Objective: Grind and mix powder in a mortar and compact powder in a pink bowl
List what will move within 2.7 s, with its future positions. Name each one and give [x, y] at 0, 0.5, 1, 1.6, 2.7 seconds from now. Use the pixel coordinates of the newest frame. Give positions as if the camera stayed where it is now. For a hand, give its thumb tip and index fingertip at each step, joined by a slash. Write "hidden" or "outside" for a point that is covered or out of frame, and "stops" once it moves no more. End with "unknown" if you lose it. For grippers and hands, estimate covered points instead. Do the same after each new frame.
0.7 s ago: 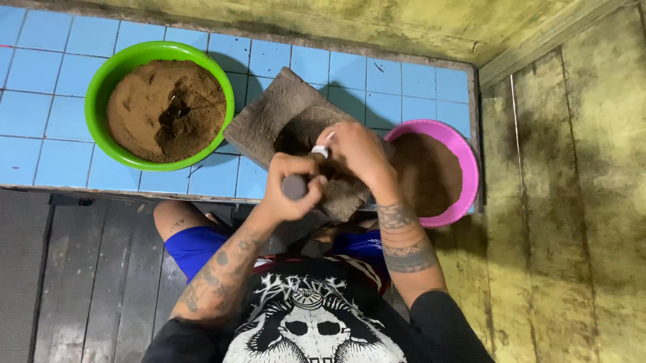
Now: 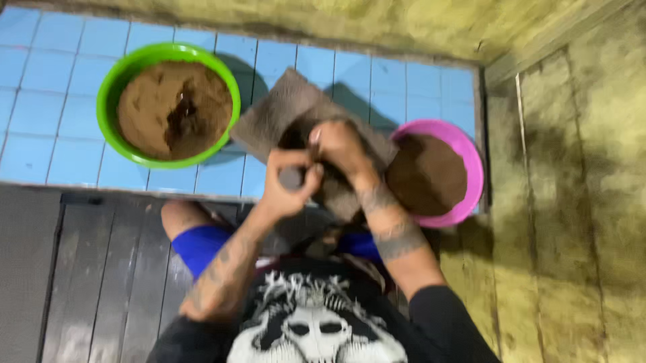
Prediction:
dark brown pestle: [292, 178] [315, 194] [299, 197] [297, 189] [312, 188]
left hand: [316, 167]/[306, 182] [338, 189]/[321, 200] [327, 184]/[307, 199] [324, 174]/[308, 193] [339, 181]/[322, 194]
right hand: [314, 138]/[306, 144] [326, 153]/[323, 156] [310, 145]/[315, 153] [325, 137]/[317, 142] [321, 128]/[310, 129]

